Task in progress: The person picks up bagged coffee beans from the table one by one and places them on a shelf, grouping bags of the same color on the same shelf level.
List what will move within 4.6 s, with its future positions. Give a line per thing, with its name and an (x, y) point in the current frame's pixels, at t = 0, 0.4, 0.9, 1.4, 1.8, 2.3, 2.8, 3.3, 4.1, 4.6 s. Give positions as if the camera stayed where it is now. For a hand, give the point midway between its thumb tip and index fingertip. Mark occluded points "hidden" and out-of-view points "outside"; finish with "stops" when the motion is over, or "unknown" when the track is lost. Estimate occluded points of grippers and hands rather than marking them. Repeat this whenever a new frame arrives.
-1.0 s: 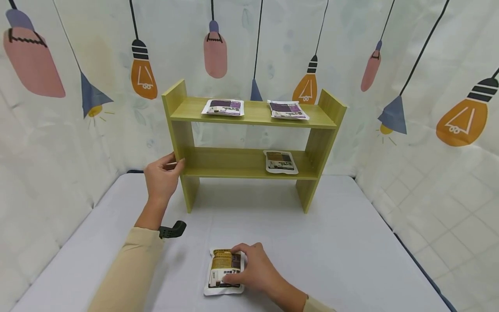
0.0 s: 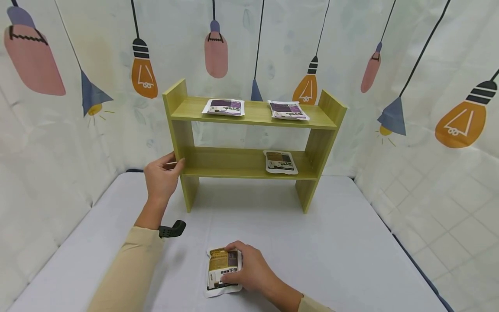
yellow and white coffee bean bag: (224, 271) (223, 270) (222, 269) (222, 269) (222, 266) (222, 256) (220, 245) (220, 236) (219, 220) (219, 211)
right hand: (213, 270) (213, 269) (213, 269) (212, 269) (212, 266) (212, 256) (213, 244) (213, 235) (213, 219) (213, 210)

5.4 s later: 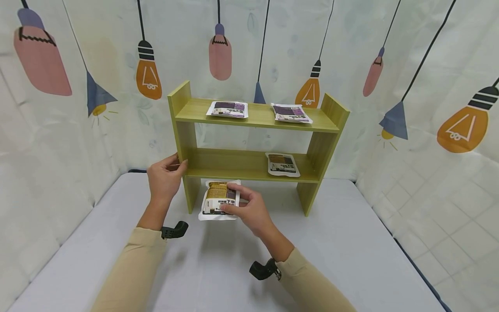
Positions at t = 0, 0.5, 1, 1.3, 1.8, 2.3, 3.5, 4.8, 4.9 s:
yellow and white coffee bean bag: (220, 199) (219, 193) (219, 188) (219, 185) (220, 181) (220, 179) (220, 172) (221, 167) (221, 166)
right hand: (214, 198) (214, 191) (214, 187) (214, 185) (212, 182) (211, 185) (213, 177) stops

